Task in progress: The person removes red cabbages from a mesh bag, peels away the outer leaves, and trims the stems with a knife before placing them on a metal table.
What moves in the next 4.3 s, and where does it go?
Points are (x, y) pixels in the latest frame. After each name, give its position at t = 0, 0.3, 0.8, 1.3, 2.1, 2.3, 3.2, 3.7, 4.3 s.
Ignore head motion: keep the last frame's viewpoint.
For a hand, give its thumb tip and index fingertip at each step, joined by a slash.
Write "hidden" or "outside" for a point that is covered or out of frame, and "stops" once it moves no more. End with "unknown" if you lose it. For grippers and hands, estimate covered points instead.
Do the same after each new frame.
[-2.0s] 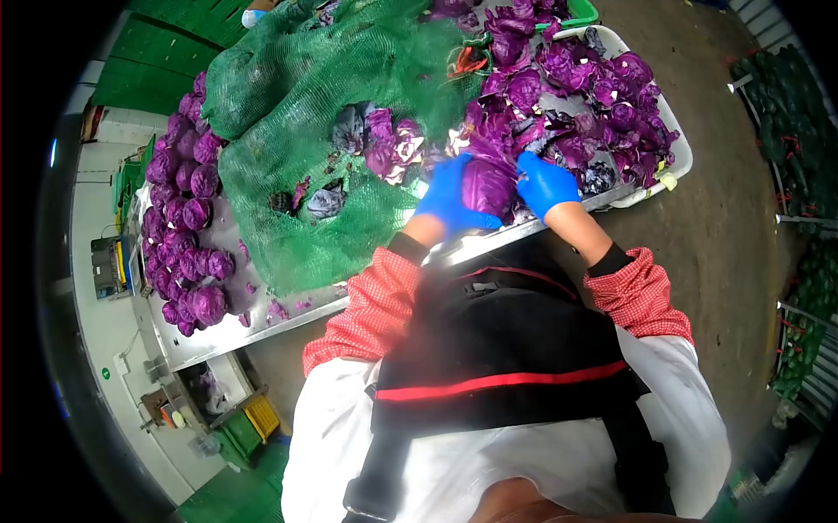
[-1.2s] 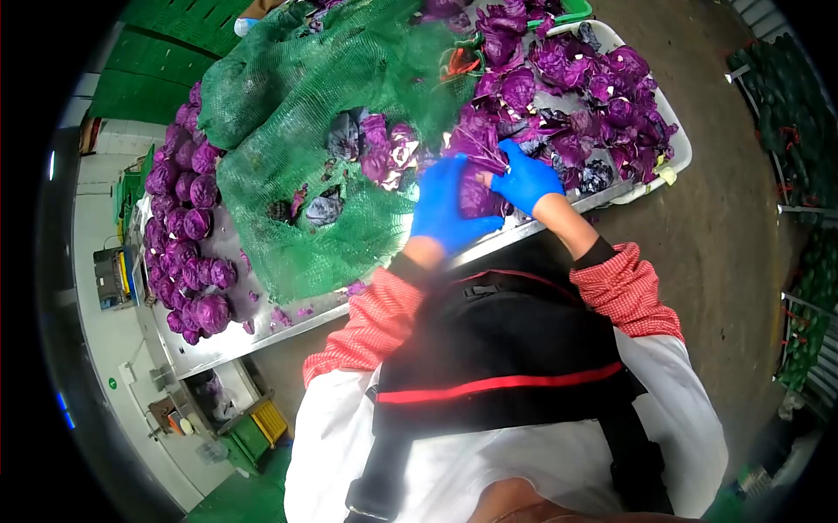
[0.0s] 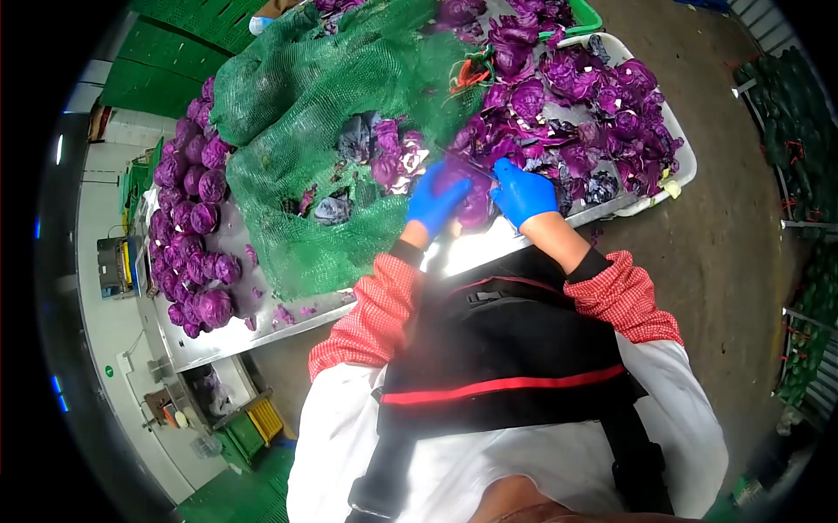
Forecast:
large red cabbage: (465, 194) (459, 187) (449, 166) (475, 149) (454, 179) (462, 182) (461, 190) stops
dark-bladed knife: (484, 170) (543, 139) (483, 151) (506, 154) (483, 159) (518, 141) (506, 148) (498, 153) (491, 159)
left hand: (468, 185)/(448, 165) (420, 163)/(458, 162) (465, 182)/(423, 151) (502, 156)/(454, 124) (475, 192)/(432, 155) (483, 189)/(437, 161) (487, 204)/(445, 150) (474, 205)/(443, 162) (470, 197)/(452, 162)
right hand: (494, 189)/(499, 173) (532, 155)/(543, 140) (491, 168)/(493, 151) (520, 167)/(525, 166) (480, 163)/(489, 152) (518, 154)/(526, 150) (456, 170)/(453, 162) (481, 176)/(501, 140) (488, 171)/(494, 163)

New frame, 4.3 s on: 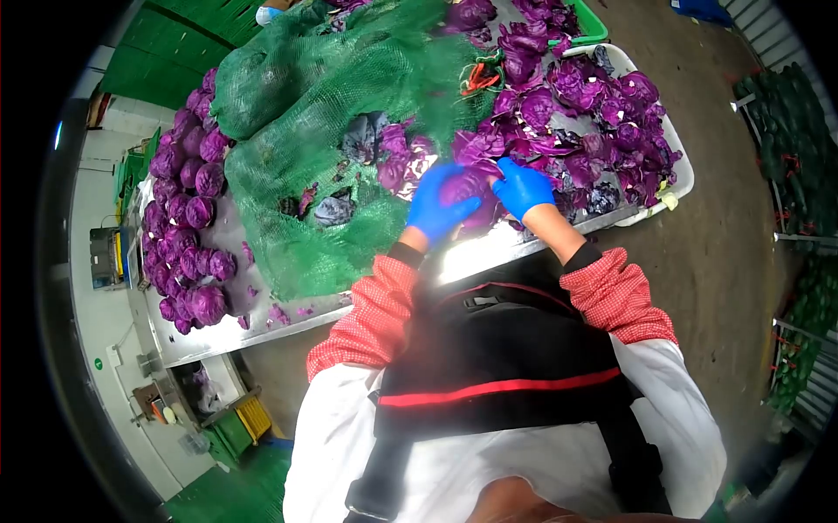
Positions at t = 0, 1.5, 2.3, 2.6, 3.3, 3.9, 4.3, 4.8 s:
large red cabbage: (466, 199) (439, 191) (400, 183) (395, 171) (189, 267) stops
round red cabbage: hidden hidden hidden hidden (178, 211) (178, 211) (187, 187) (177, 205)
dark-bladed knife: (498, 166) (528, 147) (480, 145) (431, 215) (303, 208) (282, 236) (302, 218) (257, 187)
left hand: (477, 204)/(460, 168) (430, 189)/(460, 166) (350, 200)/(386, 169) (318, 236)/(308, 181) (160, 300)/(173, 279) (202, 224)/(185, 231) (206, 167)/(196, 180) (192, 201)/(200, 196)
right hand: (495, 179)/(500, 170) (518, 156)/(510, 145) (463, 174)/(476, 124) (416, 140)/(386, 174) (303, 229)/(306, 225) (283, 252)/(285, 250) (303, 235)/(303, 233) (255, 207)/(259, 197)

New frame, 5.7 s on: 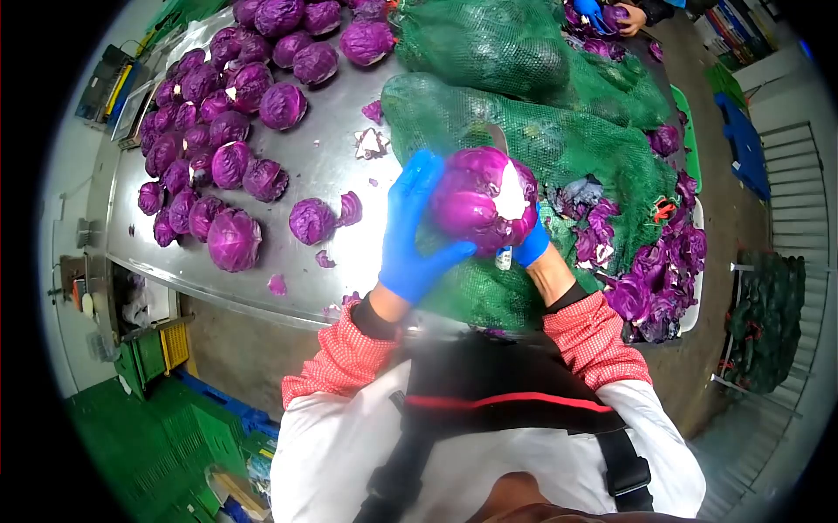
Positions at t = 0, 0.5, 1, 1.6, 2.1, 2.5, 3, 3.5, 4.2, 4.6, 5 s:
round red cabbage: (482, 200) (428, 246) (438, 268) (444, 299) (435, 312) (449, 307) (448, 308) (424, 323) (448, 334) (455, 320) (482, 328)
dark-bladed knife: (504, 242) (468, 233) (459, 261) (461, 256) (512, 248) (503, 269) (486, 268) (471, 268) (492, 276) (521, 271) (492, 337)
left hand: (476, 245)/(437, 165) (446, 268)/(398, 208) (458, 274)/(416, 231) (459, 316)/(420, 266) (445, 313)/(408, 269) (465, 312)/(430, 263) (468, 316)/(435, 262) (433, 336)/(398, 287) (454, 323)/(434, 294) (437, 299)/(422, 272) (478, 291)/(468, 275)
right hand: (530, 173)/(473, 162) (465, 247)/(458, 240) (476, 274)/(478, 267) (457, 268)/(456, 244) (512, 262)/(519, 249) (504, 291)/(507, 287) (472, 293)/(475, 266) (460, 288)/(466, 255) (480, 289)/(481, 270) (516, 292)/(522, 258) (503, 346)/(497, 329)

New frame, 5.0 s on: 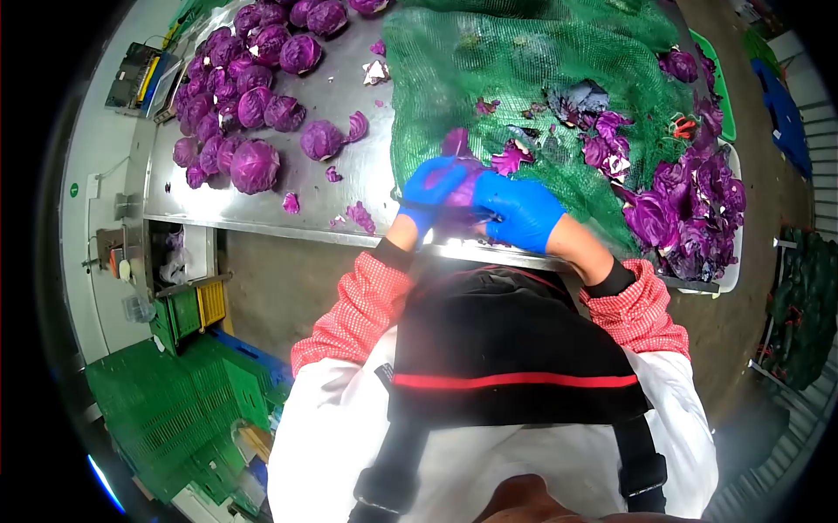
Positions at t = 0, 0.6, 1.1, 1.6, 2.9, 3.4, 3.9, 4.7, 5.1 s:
round red cabbage: (454, 196) (465, 208) (456, 193) (459, 198) (435, 190) (283, 121) (299, 54) stops
small dark red cabbage: hidden hidden hidden hidden hidden hidden hidden (451, 117) (483, 146)
dark-bladed knife: (469, 211) (476, 193) (606, 134) (523, 157) (519, 151) (476, 141) (537, 105) (558, 143) (548, 176)
left hand: (460, 172)/(453, 161) (467, 174)/(484, 162) (421, 155)/(464, 159) (441, 189)/(454, 152) (380, 163)/(427, 144) (232, 137)/(260, 110) (497, 95)/(509, 75) (469, 94)/(445, 93) (492, 170)/(477, 112)
right hand: (482, 223)/(474, 200) (497, 223)/(475, 172) (578, 175)/(580, 172) (516, 186)/(514, 160) (515, 189)/(507, 186) (472, 166)/(464, 154) (512, 120)/(504, 120) (541, 158)/(534, 159) (539, 179)/(537, 166)

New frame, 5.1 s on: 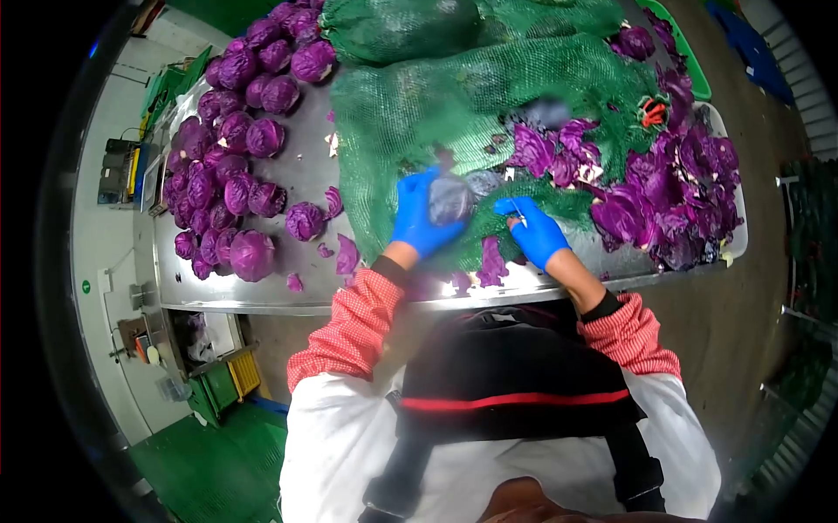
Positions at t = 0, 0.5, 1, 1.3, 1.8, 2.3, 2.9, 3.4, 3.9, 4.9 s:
small dark red cabbage: (448, 201) (455, 199) (443, 213) (469, 212) (487, 218) (474, 222) (522, 221) (528, 221) (512, 223) (517, 212)
dark-bladed knife: (519, 213) (485, 201) (481, 187) (500, 205) (540, 179) (573, 181) (558, 201) (576, 195) (565, 197) (541, 204)
left hand: (462, 222)/(434, 169) (470, 218)/(434, 173) (469, 226)/(422, 188) (491, 233)/(451, 189) (507, 237)/(470, 186) (484, 234)/(452, 198) (533, 233)/(516, 181) (540, 232)/(518, 192) (527, 239)/(502, 196) (523, 233)/(519, 180)
right hand: (510, 219)/(506, 205) (491, 217)/(490, 213) (478, 205)/(488, 205) (496, 215)/(504, 205) (537, 195)/(542, 196) (564, 192)/(574, 173) (545, 220)/(557, 184) (569, 204)/(576, 203) (557, 194)/(565, 183) (531, 213)/(530, 177)

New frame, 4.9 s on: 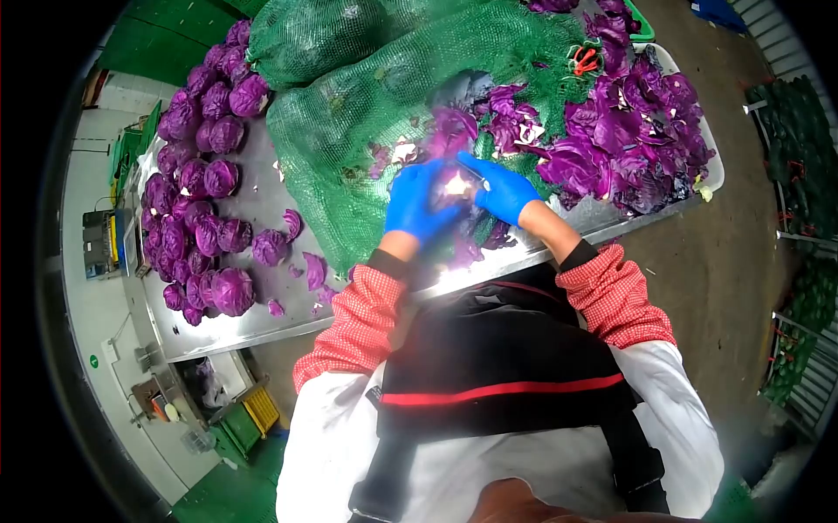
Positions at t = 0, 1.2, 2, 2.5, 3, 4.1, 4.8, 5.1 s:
small dark red cabbage: (453, 191) (445, 195) (448, 205) (450, 216) (453, 222) (458, 216) (426, 208) (435, 207)
dark-bladed knife: (478, 177) (480, 158) (478, 173) (486, 188) (497, 160) (487, 172) (459, 205) (457, 189)
left hand: (463, 209)/(445, 159) (464, 215)/(424, 180) (459, 226)/(422, 188) (467, 233)/(422, 187) (467, 244)/(428, 192) (475, 238)/(450, 183) (396, 205)/(432, 211) (443, 232)/(416, 188)
right hand: (470, 188)/(461, 153) (472, 173)/(485, 154) (474, 184)/(472, 167) (481, 199)/(479, 175) (500, 177)/(508, 166) (491, 189)/(497, 179) (450, 212)/(463, 172) (456, 204)/(456, 175)

